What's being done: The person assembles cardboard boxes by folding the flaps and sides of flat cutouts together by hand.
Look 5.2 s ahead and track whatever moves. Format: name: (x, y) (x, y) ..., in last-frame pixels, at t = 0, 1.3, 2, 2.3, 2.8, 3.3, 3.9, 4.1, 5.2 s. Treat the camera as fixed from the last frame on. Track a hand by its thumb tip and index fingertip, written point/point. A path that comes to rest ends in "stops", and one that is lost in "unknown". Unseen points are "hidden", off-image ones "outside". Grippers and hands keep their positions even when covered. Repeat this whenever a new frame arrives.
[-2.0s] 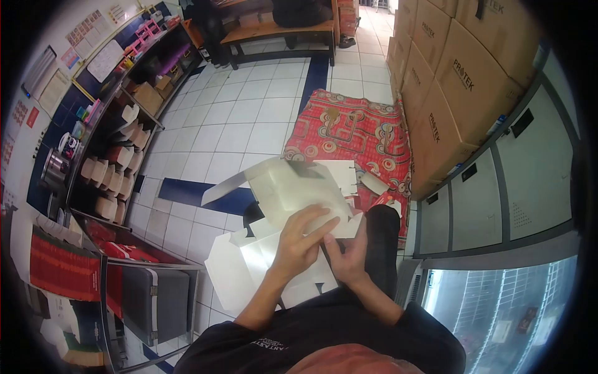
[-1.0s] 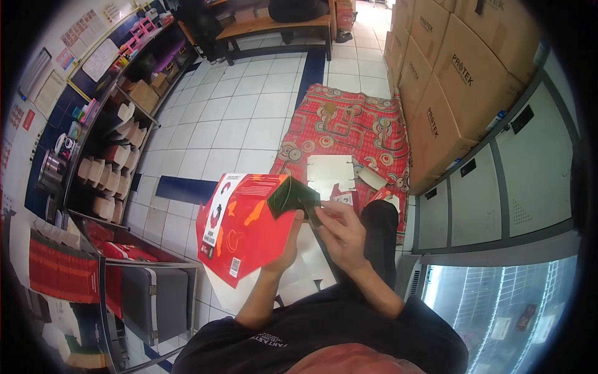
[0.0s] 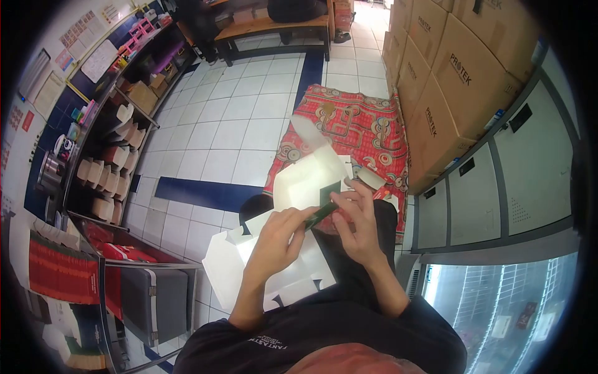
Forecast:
red and green cardboard food box: (310, 182) (313, 193) (315, 196) (308, 198) (380, 160) (340, 177) stops
red and green cardboard food box: (271, 266) (271, 266) (271, 266) (271, 266) (270, 253) (265, 250) (267, 240) stops
left hand: (302, 225)/(312, 207) (309, 226)/(311, 211) (308, 221)/(310, 212) (309, 221)/(310, 214) (309, 283)/(302, 260) (302, 288)/(300, 268) (295, 255)/(293, 260) (285, 246)/(282, 250) (287, 258)/(293, 253)
right hand: (332, 219)/(330, 198) (336, 216)/(340, 200) (331, 218)/(336, 204) (322, 230)/(326, 206) (376, 186)/(394, 173) (318, 239)/(317, 234) (314, 254)/(311, 237) (314, 255)/(308, 235) (304, 252)/(302, 244)

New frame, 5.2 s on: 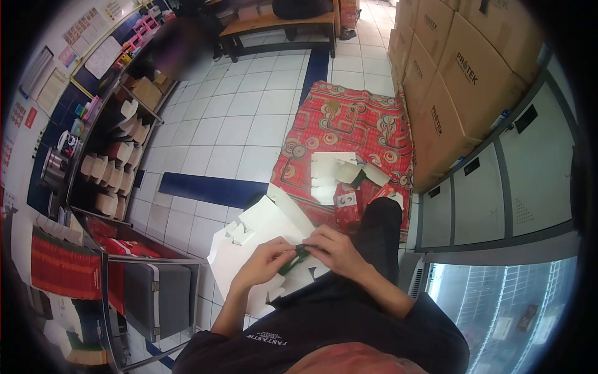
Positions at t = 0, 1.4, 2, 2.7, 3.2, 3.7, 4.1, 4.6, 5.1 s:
red and green cardboard food box: (273, 234) (273, 216) (266, 239) (262, 224) (269, 215) (259, 179) (297, 189) (268, 237) (262, 211)
left hand: (292, 254)/(299, 249) (283, 225)/(274, 214) (309, 239)/(305, 230) (306, 226)/(301, 221) (318, 239)/(307, 218) (297, 229)/(297, 223) (299, 229)/(310, 216) (309, 223)/(304, 209) (304, 211)/(296, 198)
right hand: (310, 248)/(308, 240) (301, 254)/(298, 228) (316, 232)/(317, 221) (319, 241)/(309, 227) (314, 242)/(316, 213) (315, 249)/(325, 207) (331, 219)/(343, 198) (326, 215)/(333, 205) (322, 225)/(318, 209)

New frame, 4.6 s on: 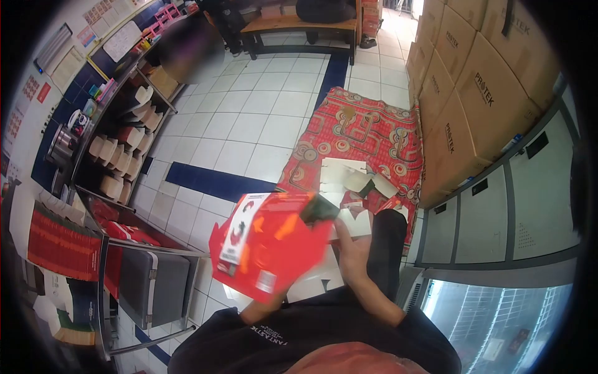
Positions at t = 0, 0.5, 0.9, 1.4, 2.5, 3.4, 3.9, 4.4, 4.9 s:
red and green cardboard food box: (280, 238) (277, 213) (281, 212) (288, 217) (319, 193) (335, 188) (381, 168) stops
red and green cardboard food box: (269, 266) (269, 266) (269, 266) (269, 266) (269, 266) (269, 266) (273, 248) (270, 230) (270, 223)
left hand: (319, 228)/(316, 214) (316, 216)/(309, 202) (319, 217)/(315, 199) (333, 238)/(328, 221) (308, 222)/(310, 217) (320, 223)/(305, 193) (308, 285)/(309, 258) (305, 254)/(305, 251) (293, 235)/(295, 230)
right hand: (337, 222)/(344, 213) (332, 231)/(330, 215) (331, 234)/(331, 218) (327, 239)/(336, 216) (339, 226)/(339, 207) (332, 227)/(349, 199) (347, 226)/(352, 215) (324, 246)/(325, 235) (331, 236)/(331, 226)

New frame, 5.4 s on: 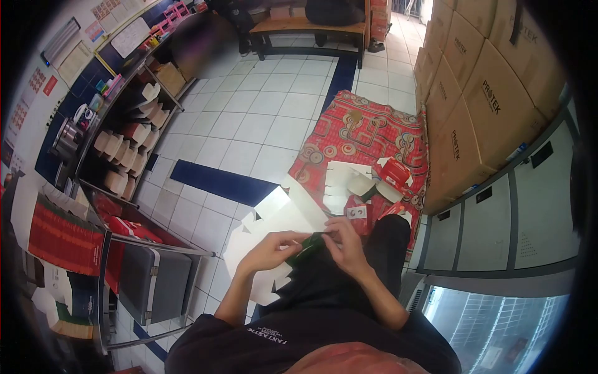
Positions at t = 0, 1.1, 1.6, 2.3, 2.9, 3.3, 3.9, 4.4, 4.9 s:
red and green cardboard food box: (278, 229) (283, 200) (278, 219) (285, 215) (302, 206) (283, 233) (269, 232) (315, 206) (334, 210)
left hand: (300, 248)/(310, 240) (316, 236)/(316, 227) (324, 237)/(322, 223) (326, 244)/(321, 223) (320, 248)/(326, 232) (305, 228)/(292, 213) (311, 233)/(308, 220) (314, 241)/(319, 221) (301, 231)/(306, 221)
right hand: (322, 239)/(325, 233) (323, 231)/(324, 221) (321, 236)/(325, 222) (320, 238)/(331, 213) (340, 227)/(353, 204) (322, 235)/(325, 219) (328, 237)/(323, 223) (332, 225)/(327, 208) (355, 221)/(351, 215)

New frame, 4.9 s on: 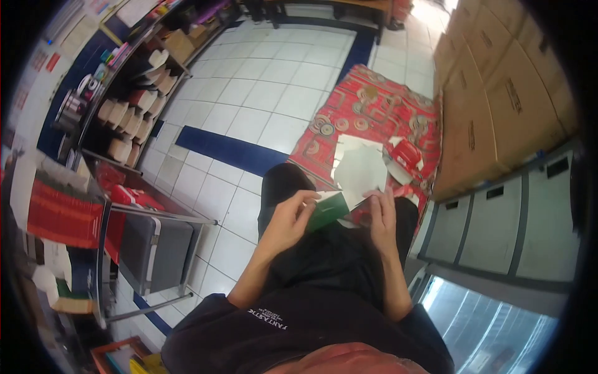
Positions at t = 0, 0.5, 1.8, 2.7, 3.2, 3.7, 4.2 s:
red and green cardboard food box: (346, 187) (309, 211) (427, 173) stops
stack of flat white box cutouts: (352, 159) (352, 159) (352, 159) (352, 159) (352, 173) (352, 170) (359, 148)
red cardboard food box with white label: (366, 192) (366, 192) (372, 193) (384, 182) stops
left hand: (311, 207)/(317, 197) (319, 216)/(321, 207) (299, 189)/(300, 183) (297, 192)/(300, 189) (297, 192)/(300, 189) (301, 191)/(304, 188) (312, 185)/(311, 180)
right hand: (368, 201)/(365, 194) (338, 223)/(341, 208) (350, 199)/(355, 197) (369, 188)/(373, 191) (367, 184)/(373, 188) (368, 173)/(371, 176) (374, 152)/(373, 152)

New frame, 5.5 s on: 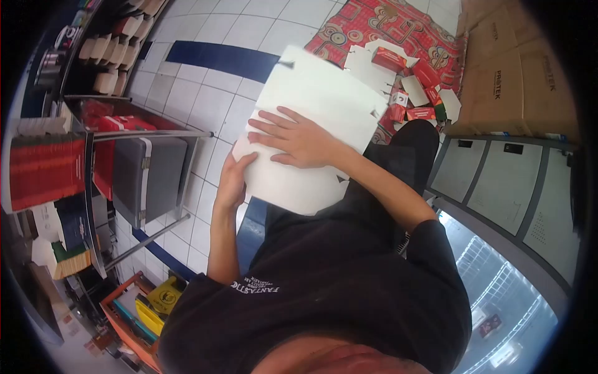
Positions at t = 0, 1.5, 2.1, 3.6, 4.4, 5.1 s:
stack of flat white box cutouts: (308, 131) (286, 126) (334, 117) (315, 122) (334, 125) (320, 120)
left hand: (254, 154)/(254, 139) (319, 119)/(315, 88) (327, 136)/(324, 105) (276, 117)/(264, 86) (334, 125)/(330, 86) (279, 105)/(276, 73)
right hand: (273, 159)/(252, 135) (329, 106)/(332, 105) (381, 99)/(376, 98) (360, 112)/(351, 110) (364, 121)/(355, 116) (363, 120)/(356, 120)

